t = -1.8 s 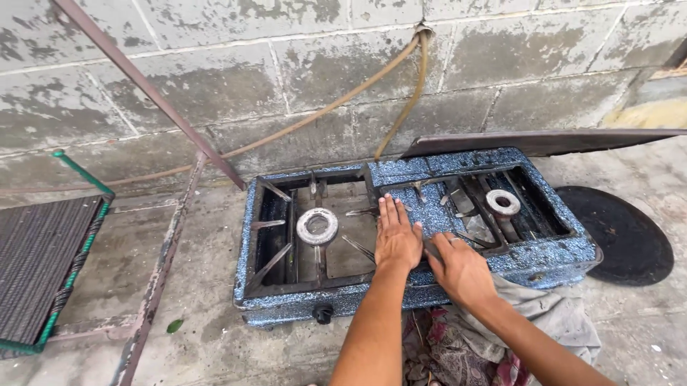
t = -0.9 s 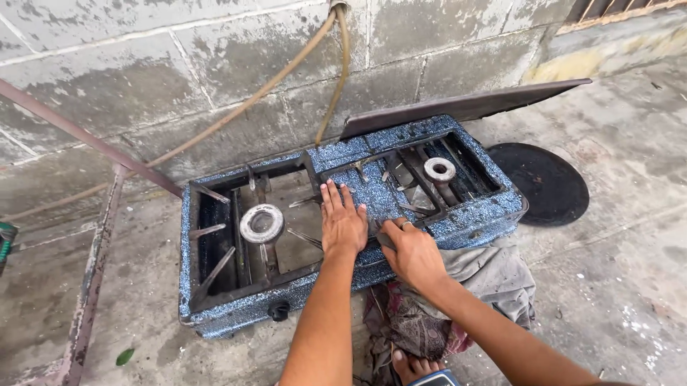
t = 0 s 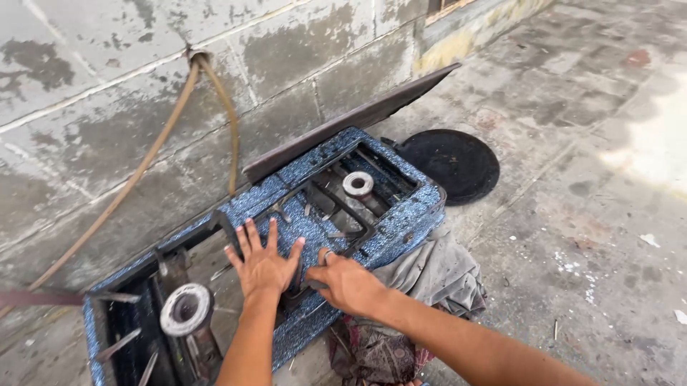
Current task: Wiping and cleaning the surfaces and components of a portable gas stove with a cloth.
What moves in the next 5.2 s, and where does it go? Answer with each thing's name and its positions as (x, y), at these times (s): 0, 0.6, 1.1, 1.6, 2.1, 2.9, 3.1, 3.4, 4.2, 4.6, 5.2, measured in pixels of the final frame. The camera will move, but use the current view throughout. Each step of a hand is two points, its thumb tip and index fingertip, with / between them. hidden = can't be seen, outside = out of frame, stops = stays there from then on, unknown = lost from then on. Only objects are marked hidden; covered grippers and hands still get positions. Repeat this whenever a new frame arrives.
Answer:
grey cloth: (429, 277) (426, 277) (413, 285) (402, 292) (415, 287) (411, 288) (394, 296) (382, 295) (389, 294) (410, 288) (393, 298)
left hand: (301, 239)/(269, 218) (303, 243)/(267, 220) (293, 242)/(240, 230) (295, 241)/(241, 230) (301, 240)/(244, 228) stops
right hand: (322, 292)/(309, 277) (331, 251)/(339, 237) (320, 268)/(322, 259) (312, 289)/(314, 274) (332, 258)/(338, 242) (339, 258)/(341, 238) (345, 255)/(347, 236) (343, 254)/(341, 243) (363, 238)/(370, 231) (340, 259)/(341, 250) (305, 291)/(303, 282)

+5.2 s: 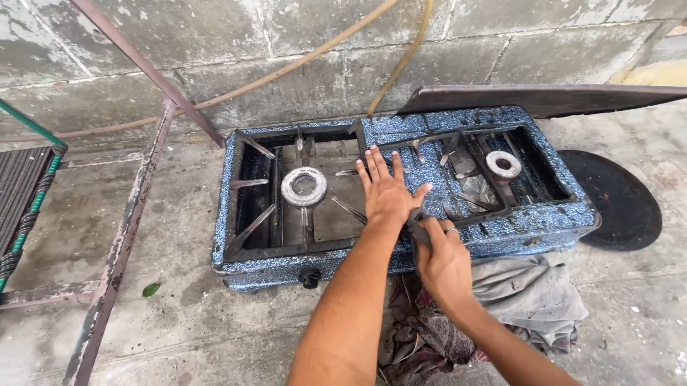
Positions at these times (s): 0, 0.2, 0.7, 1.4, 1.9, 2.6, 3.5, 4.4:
grey cloth: (515, 292) (491, 294) (510, 287) (481, 256) (485, 283) (461, 266) (454, 243) (457, 240)
left hand: (432, 188)/(390, 152) (426, 186)/(395, 150) (412, 179)/(396, 149) (400, 178)/(379, 156) (405, 210)/(369, 185) (403, 216)/(372, 193) (401, 219)/(372, 196) (399, 212)/(367, 197)
right hand: (424, 236)/(426, 226) (441, 215)/(444, 210) (413, 233)/(416, 223) (445, 168)/(455, 165) (374, 184)/(371, 164) (375, 170)/(377, 160) (375, 162)/(377, 155) (425, 136)/(432, 129)

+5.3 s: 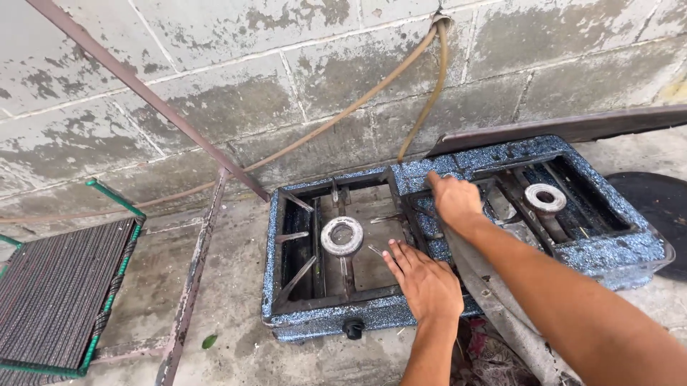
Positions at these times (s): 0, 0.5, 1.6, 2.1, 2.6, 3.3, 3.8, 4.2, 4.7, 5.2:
grey cloth: (499, 300) (503, 293) (534, 291) (530, 277) (504, 309) (525, 312) (567, 316) (512, 308) (526, 291) (524, 302)
left hand: (435, 260)/(402, 246) (437, 259)/(407, 244) (441, 258)/(410, 238) (446, 266)/(413, 244) (439, 262)/(408, 248) (436, 260)/(406, 246) (434, 234)/(407, 210) (432, 226)/(409, 202) (436, 230)/(412, 206) (436, 232)/(412, 207)
right hand: (436, 186)/(431, 181) (449, 188)/(454, 181) (418, 243)/(422, 227) (409, 211)/(415, 200) (445, 176)/(448, 174) (542, 244)/(548, 229) (570, 226)/(579, 212) (457, 198)/(459, 186) (464, 185)/(462, 166) (459, 191)/(451, 182)

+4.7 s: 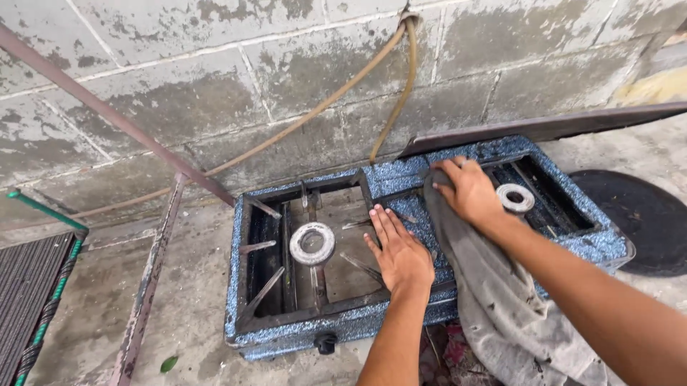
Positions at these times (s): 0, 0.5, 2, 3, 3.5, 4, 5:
grey cloth: (499, 295) (497, 305) (500, 321) (490, 335) (503, 335) (509, 358) (529, 322)
left hand: (408, 236)/(384, 212) (409, 238)/(383, 213) (414, 235)/(387, 214) (404, 246)/(378, 211) (408, 236)/(382, 214) (401, 229)/(380, 212) (450, 220)/(426, 197)
right hand: (435, 188)/(432, 169) (430, 194)/(422, 184) (411, 198)/(406, 193) (402, 226)/(405, 217) (444, 238)/(458, 238) (452, 290)/(446, 262) (583, 261)/(564, 255)

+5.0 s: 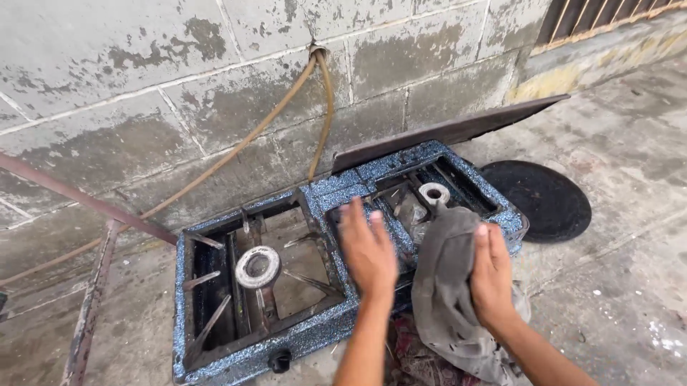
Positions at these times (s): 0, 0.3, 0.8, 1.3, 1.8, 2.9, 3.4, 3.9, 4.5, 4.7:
grey cloth: (449, 289) (464, 231) (451, 273) (476, 312) (471, 317) (528, 274) (515, 268) (507, 262) (501, 266) (498, 265)
black square burner grate: (386, 227) (386, 227) (386, 227) (386, 230) (399, 224) (426, 202) (423, 196) (423, 192) (428, 193) (428, 193)
left hand: (372, 213)/(351, 197) (457, 248)/(459, 225) (433, 217)/(427, 197) (419, 281)/(405, 256) (419, 257)/(402, 243) (388, 201)/(391, 215) (393, 192)/(395, 210) (388, 206)/(383, 202) (427, 134)/(415, 112) (415, 141)/(404, 126)
right hand: (478, 230)/(467, 228) (463, 230)/(458, 226) (451, 262)/(428, 261) (480, 302)/(464, 296) (482, 261)/(465, 266) (488, 193)/(494, 195) (486, 182)/(490, 183) (494, 179)/(497, 181) (500, 212)/(507, 214) (498, 213)/(506, 217)

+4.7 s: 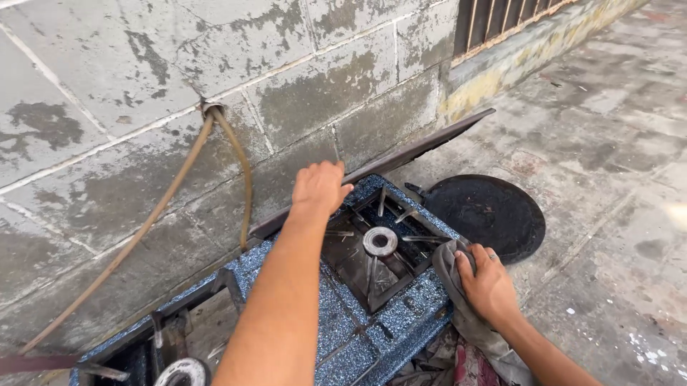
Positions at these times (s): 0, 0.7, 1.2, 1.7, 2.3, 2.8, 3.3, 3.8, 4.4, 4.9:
grey cloth: (472, 316) (467, 320) (493, 328) (431, 359) outside (381, 350) (377, 365) (366, 370) (341, 383) (400, 342)
dark rectangular metal sheet: (378, 166) (380, 158) (278, 106) (305, 228) (345, 300) (322, 313) (344, 288) (344, 295) (345, 291) (342, 309)
left hand: (351, 189)/(336, 173) (298, 202)/(289, 203) (150, 132)/(125, 131) (101, 206)/(79, 199) (199, 243)/(175, 241) (203, 266)/(185, 262) (221, 334)/(194, 306) (192, 370)/(179, 377) (181, 377)/(188, 379) (179, 379)/outside
right hand: (459, 255)/(469, 254) (459, 253)/(468, 248) (453, 227)/(467, 221) (427, 267)/(412, 273) (437, 347)/(431, 369) (285, 218)/(308, 219) (290, 289)/(281, 261) (300, 283)/(289, 259) (267, 327)/(244, 307) (362, 263)/(345, 250)

